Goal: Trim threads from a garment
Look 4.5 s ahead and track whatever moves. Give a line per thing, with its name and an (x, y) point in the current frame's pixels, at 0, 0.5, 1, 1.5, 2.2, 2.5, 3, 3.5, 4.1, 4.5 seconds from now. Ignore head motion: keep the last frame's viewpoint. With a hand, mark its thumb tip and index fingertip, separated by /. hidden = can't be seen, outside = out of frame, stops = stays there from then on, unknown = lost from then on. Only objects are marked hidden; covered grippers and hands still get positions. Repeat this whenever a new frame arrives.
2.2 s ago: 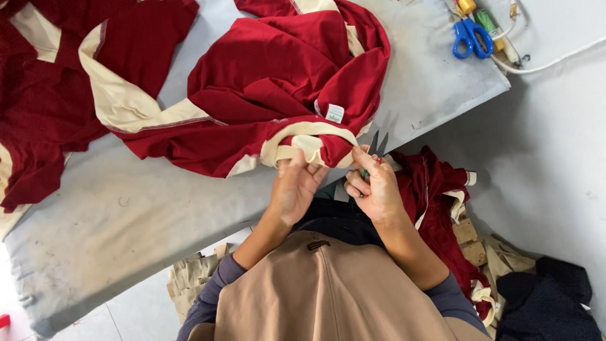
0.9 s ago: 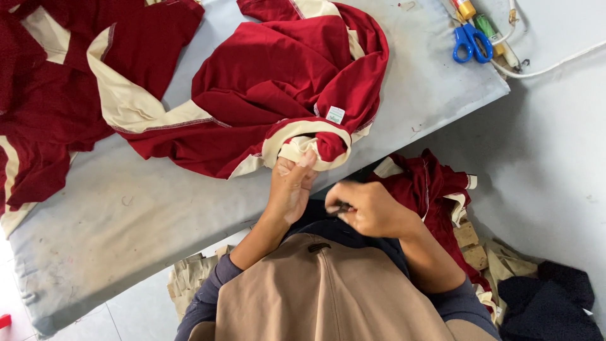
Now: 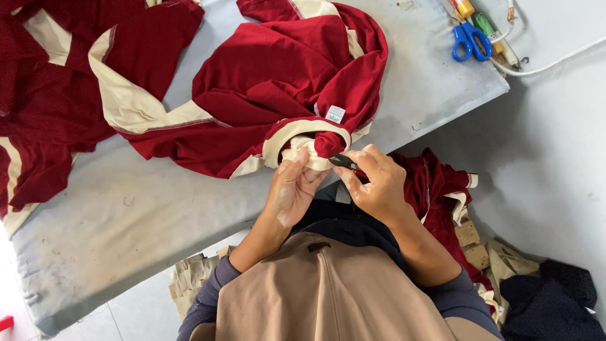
black thread snips: (348, 164) (348, 163) (336, 181) (355, 140) (353, 162) (341, 160) (342, 160) (336, 161) (347, 164) (354, 166)
left hand: (306, 150)/(319, 149) (305, 151)/(317, 149) (304, 153)/(316, 151) (315, 161)/(317, 149) (288, 153)/(305, 140) (308, 160)/(303, 142) (300, 156)/(305, 150) (309, 160)/(313, 151) (320, 164)/(328, 161) (325, 174)/(331, 173)
right hand: (336, 166)/(345, 159) (332, 164)/(341, 160) (322, 172)/(321, 177) (340, 137)/(339, 136) (329, 155)/(336, 148) (322, 158)/(321, 159) (328, 166)/(335, 158) (327, 162)/(334, 157) (327, 185)/(339, 196) (328, 166)/(325, 157)

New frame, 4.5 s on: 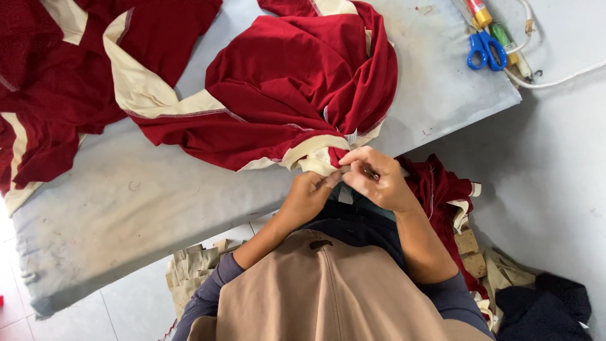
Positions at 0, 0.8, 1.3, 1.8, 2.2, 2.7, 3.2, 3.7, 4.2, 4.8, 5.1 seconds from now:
red and cream long-sleeved shirt: (295, 87) (295, 87) (296, 89) (295, 89) (298, 84) (298, 85) (294, 86) (295, 88) (293, 104) (238, 157) (237, 157)
black thread snips: (367, 170) (358, 157) (353, 150) (386, 116) (406, 105) (401, 99) (393, 99) hidden hidden hidden hidden
left hand: (335, 177)/(341, 176) (333, 171)/(342, 170) (310, 173)/(303, 184) (270, 137)/(259, 133) (261, 141)/(253, 139) (252, 146)/(263, 143) (275, 163)/(268, 139) (246, 160)/(247, 158) (261, 185)/(263, 146) (134, 273)/(106, 238) (121, 259)/(104, 226)
right hand: (341, 169)/(338, 160) (353, 171)/(360, 194) (333, 155)/(341, 143) (367, 120)/(371, 121) (383, 114)/(390, 110) (376, 99)/(377, 112) (371, 99)/(371, 106) (394, 143)/(386, 133) (331, 213)/(318, 216) (300, 28)/(299, 27) (311, 31)/(307, 30)

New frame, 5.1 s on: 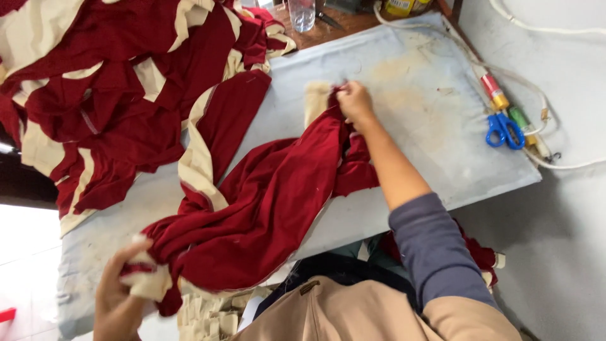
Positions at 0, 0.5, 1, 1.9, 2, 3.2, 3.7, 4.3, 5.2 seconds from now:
red and cream long-sleeved shirt: (270, 194) (281, 68) (308, 112) (307, 108) (307, 109) (307, 100) (301, 97) stops
black thread snips: hidden hidden (433, 223) (392, 225) (388, 213) (376, 182) (379, 180) (387, 162) (404, 169)
left hand: (159, 276)/(151, 243) outside (325, 209)/(332, 209) (336, 149)/(315, 135) (332, 148)/(315, 134) (336, 151)/(317, 126) (326, 150)/(315, 126) (319, 164)/(316, 129) (332, 170)/(307, 128)
right hand: (345, 93)/(342, 91) outside (409, 216)/(411, 215) (379, 216)/(371, 211) (375, 205)/(370, 200) (358, 183)/(358, 188) (357, 181)/(359, 185) (370, 170)/(377, 173) (379, 174)/(383, 177)

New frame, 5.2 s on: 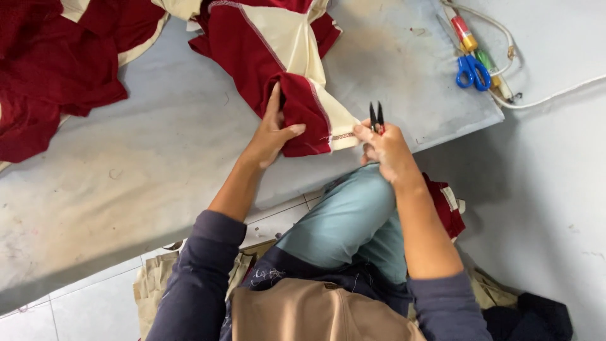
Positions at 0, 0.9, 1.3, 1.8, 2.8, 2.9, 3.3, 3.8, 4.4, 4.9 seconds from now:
red and cream long-sleeved shirt: (270, 47) (287, 47) (291, 44) (288, 42) (296, 44) (299, 45) (301, 45) stops
black thread snips: (377, 122) (341, 157) (366, 150) (367, 149) (346, 140) (346, 141) (346, 143) (345, 142) (351, 138) (348, 186)
left hand: (306, 125)/(278, 82) (299, 120)/(293, 148) (315, 146)/(305, 161) (312, 128)/(309, 124) (318, 123)/(323, 126) (320, 125)/(325, 126) (324, 129)/(328, 130) (325, 127)/(329, 126) (320, 136)/(325, 144) (311, 121)/(312, 139)
right hand: (352, 128)/(356, 131) (323, 151)/(322, 145) (340, 141)/(337, 144) (338, 144)/(335, 146) (339, 140)/(345, 139) (338, 141)/(345, 140) (339, 142)/(344, 143) (342, 141)/(346, 146) (344, 140)/(347, 142) (322, 183)/(332, 188)

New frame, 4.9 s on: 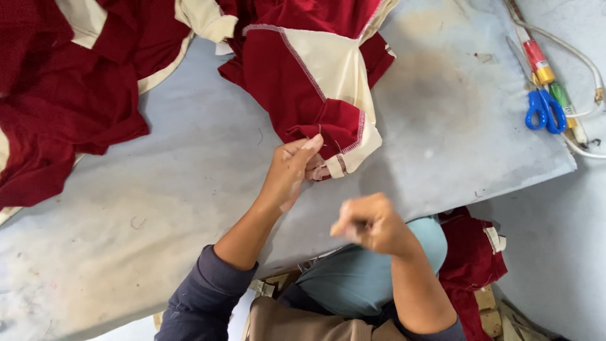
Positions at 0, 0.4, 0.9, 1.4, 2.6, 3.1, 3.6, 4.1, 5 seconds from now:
black thread snips: (360, 225) (358, 211) (376, 173) (369, 168) (362, 179) (374, 162) (379, 147) (402, 130) (357, 164)
left hand: (320, 141)/(321, 160) (325, 142)/(334, 152) (328, 139)/(327, 155) (311, 126)/(316, 140) (329, 133)/(329, 135) (330, 135)/(335, 149) (344, 165)/(327, 127) (324, 137)/(318, 140) (307, 124)/(315, 132)
right hand: (330, 220)/(341, 225) (327, 204)/(340, 210) (357, 166)/(350, 166) (342, 174)/(341, 167) (338, 173)/(343, 175) (358, 157)/(357, 150) (361, 151)/(361, 156) (383, 129)/(367, 125) (344, 166)/(352, 160)

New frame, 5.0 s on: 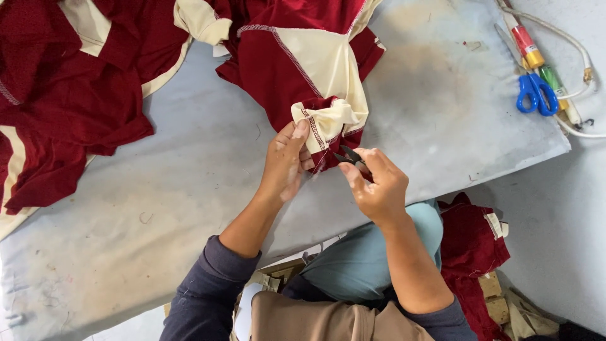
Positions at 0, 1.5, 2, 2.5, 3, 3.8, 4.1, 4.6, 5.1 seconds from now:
red and cream long-sleeved shirt: (303, 55) (304, 57) (302, 44) (292, 57) (292, 57) (252, 102) (262, 102) (408, 84) (393, 93)
black thread snips: (355, 160) hidden (412, 155) (400, 33) outside (352, 71) (309, 40) hidden hidden
left hand: (305, 124)/(313, 131) (305, 120)/(312, 121) (353, 160)/(360, 159) (283, 117)/(301, 128) (244, 110)/(249, 102) (219, 91)/(204, 88) (244, 135)/(231, 114) (283, 157)/(300, 156) (297, 113)/(284, 84)
right hand: (342, 163)/(349, 156) (315, 245)/(313, 248) (393, 151)/(400, 157) (383, 27)/(378, 14) outside (326, 84)/(320, 84) (315, 49)/(304, 32) outside (367, 161)/(394, 84)

